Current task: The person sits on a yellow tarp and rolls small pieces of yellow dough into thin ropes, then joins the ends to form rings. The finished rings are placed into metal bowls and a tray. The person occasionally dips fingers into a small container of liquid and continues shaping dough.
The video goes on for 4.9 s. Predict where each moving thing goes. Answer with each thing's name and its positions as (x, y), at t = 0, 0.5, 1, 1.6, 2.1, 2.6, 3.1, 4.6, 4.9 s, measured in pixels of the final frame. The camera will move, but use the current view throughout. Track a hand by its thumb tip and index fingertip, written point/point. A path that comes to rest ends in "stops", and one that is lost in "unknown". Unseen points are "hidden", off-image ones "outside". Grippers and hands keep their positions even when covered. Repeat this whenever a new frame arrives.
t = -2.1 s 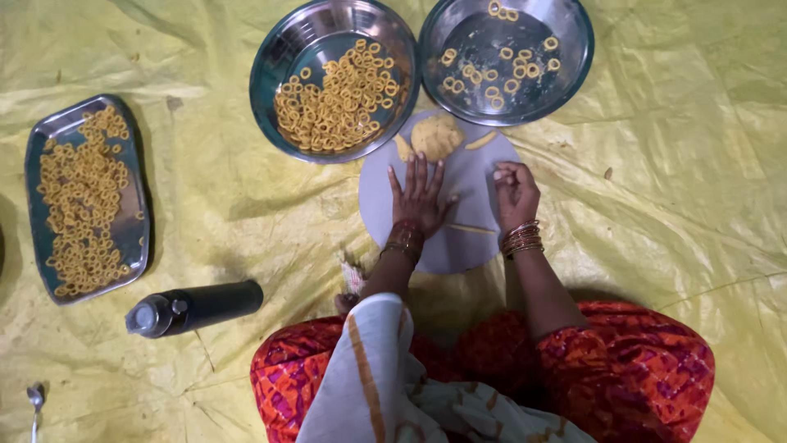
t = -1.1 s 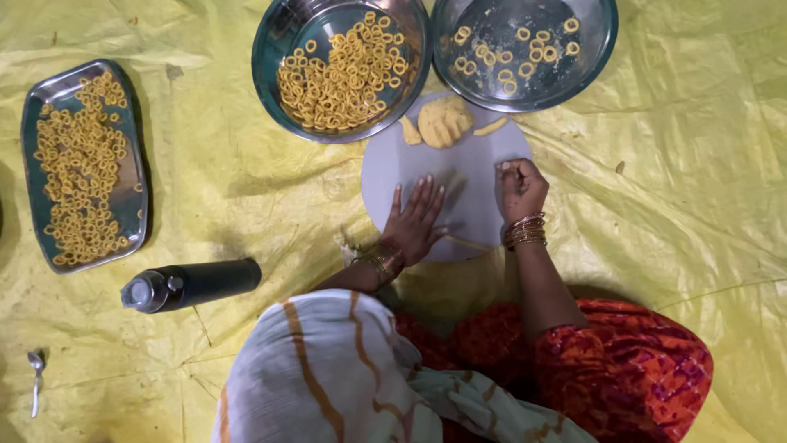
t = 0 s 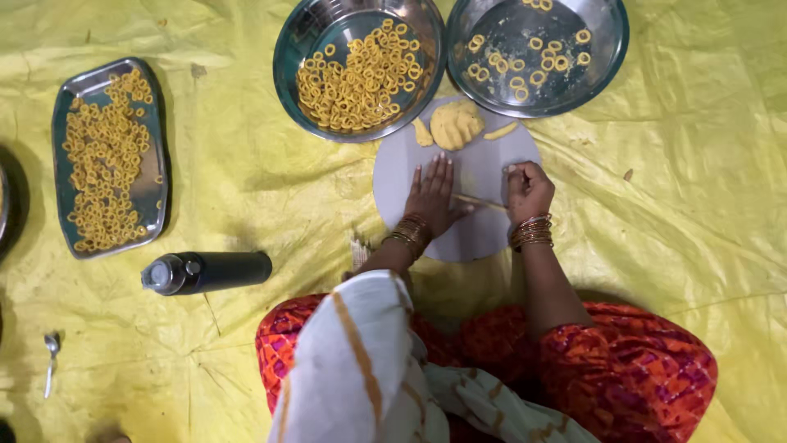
thin yellow dough rope: (462, 198) (459, 207) (456, 230) (465, 206) (460, 207) (462, 180) (462, 183) (428, 197) (426, 182)
left hand: (472, 210)/(447, 160) (462, 229)/(443, 177) (448, 269)/(435, 219) (485, 260)/(463, 209) (488, 264)/(464, 209) (429, 182)/(427, 165) (421, 189)/(421, 178) (482, 237)/(464, 181) (496, 205)/(468, 148)

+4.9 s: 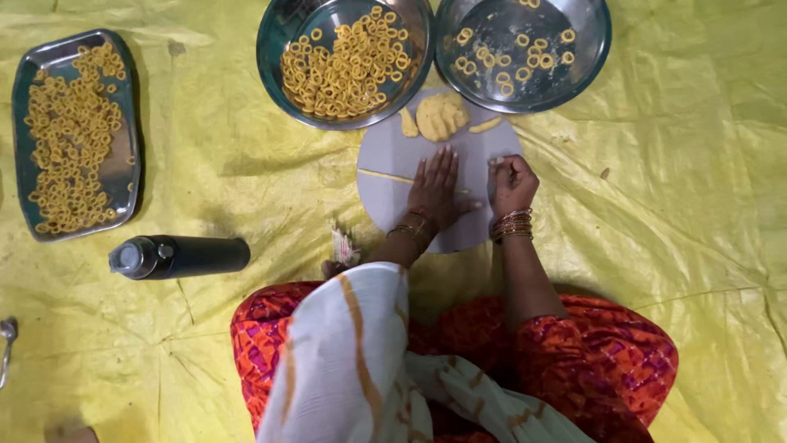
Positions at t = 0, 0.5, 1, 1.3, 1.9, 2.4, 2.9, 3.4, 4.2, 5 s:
pink plastic container: (74, 437) (74, 437) (74, 437) (74, 437) outside (101, 433) (155, 381) (285, 213) (300, 181) (301, 186)
purple plastic lid: hidden hidden hidden outside outside outside (96, 393) (257, 190) (290, 168) (292, 161)
left hand: (479, 207)/(454, 150) (489, 226)/(468, 164) (484, 241)/(473, 184) (466, 228)/(456, 194) (115, 420)/outside (115, 430)/outside (175, 375)/(107, 370) (313, 187)/(259, 152) (337, 180)/(297, 145) (330, 168)/(305, 143)
right hand: (503, 163)/(497, 164) (502, 162)/(497, 165) (503, 163)/(497, 164) (513, 152)/(508, 155) (523, 164)/(521, 169) (527, 179)/(518, 183) (507, 175)/(502, 181) (514, 170)/(507, 177) (370, 201)/(367, 177) (339, 208)/(355, 162)

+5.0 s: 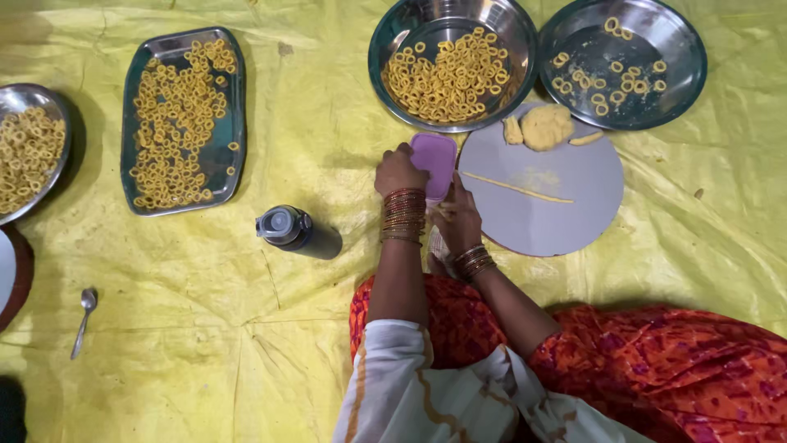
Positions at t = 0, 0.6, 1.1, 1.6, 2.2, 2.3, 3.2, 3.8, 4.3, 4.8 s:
pink plastic container: (435, 181) (419, 186) (427, 181) (432, 184) (435, 175) (429, 173) (357, 143) (356, 140) (362, 143) (370, 148)
purple plastic lid: (432, 156) (420, 168) (422, 162) (423, 165) (478, 226) (461, 238) (410, 212) stops
left hand: (432, 174)/(411, 150) (387, 172)/(383, 152) (437, 215)/(417, 149) (431, 198)/(425, 152) (415, 164)/(405, 164) (407, 163)/(398, 162) (342, 149)/(340, 155) (332, 151)/(324, 146) (321, 142)/(304, 136) (355, 129)/(345, 118)
right hand: (431, 215)/(457, 171) (405, 204)/(435, 135) (414, 200)/(414, 137) (423, 188)/(414, 131) (509, 221)/(496, 211) (489, 231)/(477, 219) (371, 167)/(363, 150) (358, 152)/(358, 150) (363, 113)/(359, 119) (493, 141)/(494, 159)

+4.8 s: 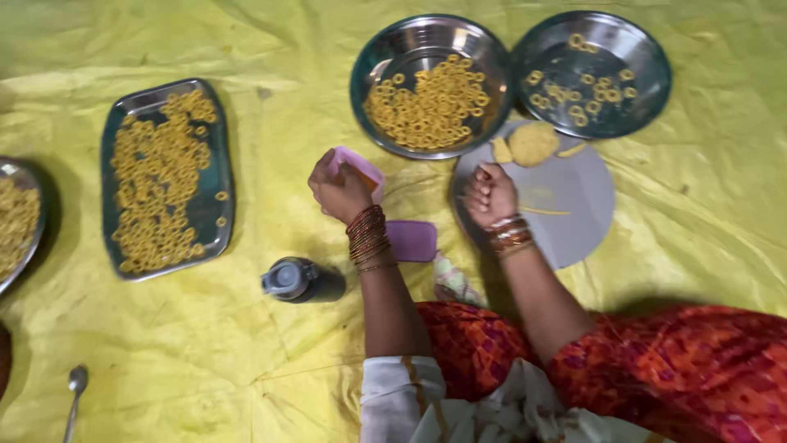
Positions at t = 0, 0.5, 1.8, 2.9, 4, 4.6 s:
small yellow dough piece: (500, 150) (500, 150) (500, 150) (549, 183) (550, 185) (534, 178)
left hand: (343, 163)/(331, 154) (491, 209)/(489, 192) (475, 199)/(472, 178) (486, 195)/(488, 183) (487, 193)/(490, 184) (466, 192)/(468, 174)
right hand: (481, 161)/(484, 179) (543, 188)/(549, 203) (527, 177)/(534, 169) (545, 194)/(542, 172) (536, 181)/(532, 167) (490, 164)/(486, 160)

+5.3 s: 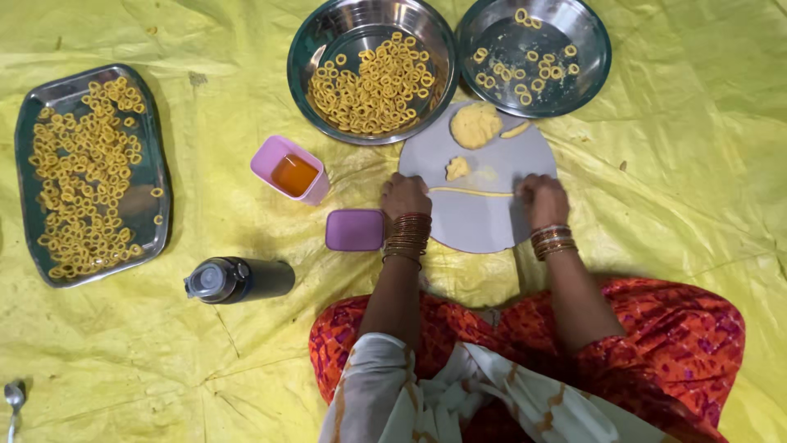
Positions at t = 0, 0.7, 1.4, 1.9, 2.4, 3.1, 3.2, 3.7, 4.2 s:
thin yellow dough rope: (465, 191) (459, 193) (470, 193) (482, 192) (486, 202) (493, 178) (486, 190) stops
left hand: (417, 194)/(422, 191) (408, 192)/(408, 186) (418, 194)/(422, 189) (419, 197)/(426, 188) (415, 195)/(407, 174) stops
right hand: (526, 192)/(521, 189) (469, 177)/(477, 151) (507, 202)/(506, 197) (506, 206)/(520, 188) (454, 229)/(488, 191) (469, 192)/(507, 157) (462, 220)/(499, 186) (458, 235)/(494, 197) (440, 222)/(474, 183)

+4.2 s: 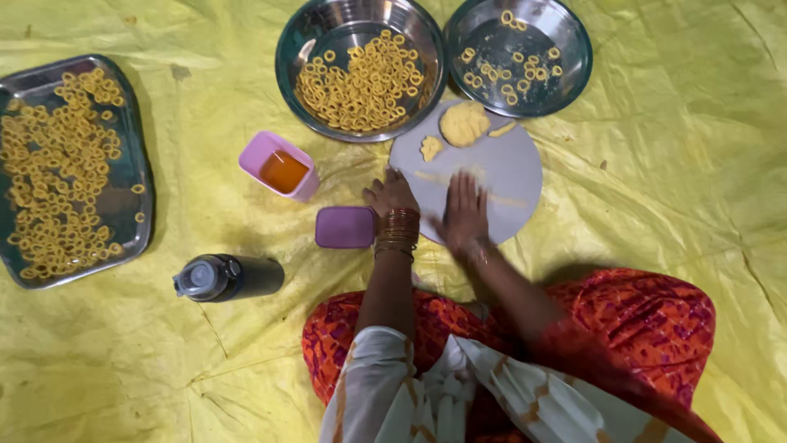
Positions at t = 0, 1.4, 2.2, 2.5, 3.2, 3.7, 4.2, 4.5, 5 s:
thin yellow dough rope: (470, 188) (462, 207) (456, 205) (452, 211) (465, 199) (460, 192) (455, 192) (451, 195) (474, 200)
left hand: (400, 188)/(394, 171) (388, 169)/(387, 151) (386, 163)/(381, 144) (385, 164)/(379, 146) (382, 166)/(377, 149) (382, 163)/(377, 146) (383, 167)/(379, 150) (387, 169)/(384, 151) (389, 173)/(387, 156)
right hand: (426, 217)/(458, 177) (401, 231)/(430, 190) (391, 214)/(401, 180) (397, 231)/(403, 188) (395, 198)/(407, 161) (403, 219)/(407, 176) (398, 193)/(401, 172) (485, 214)/(484, 207) (422, 209)/(433, 180)

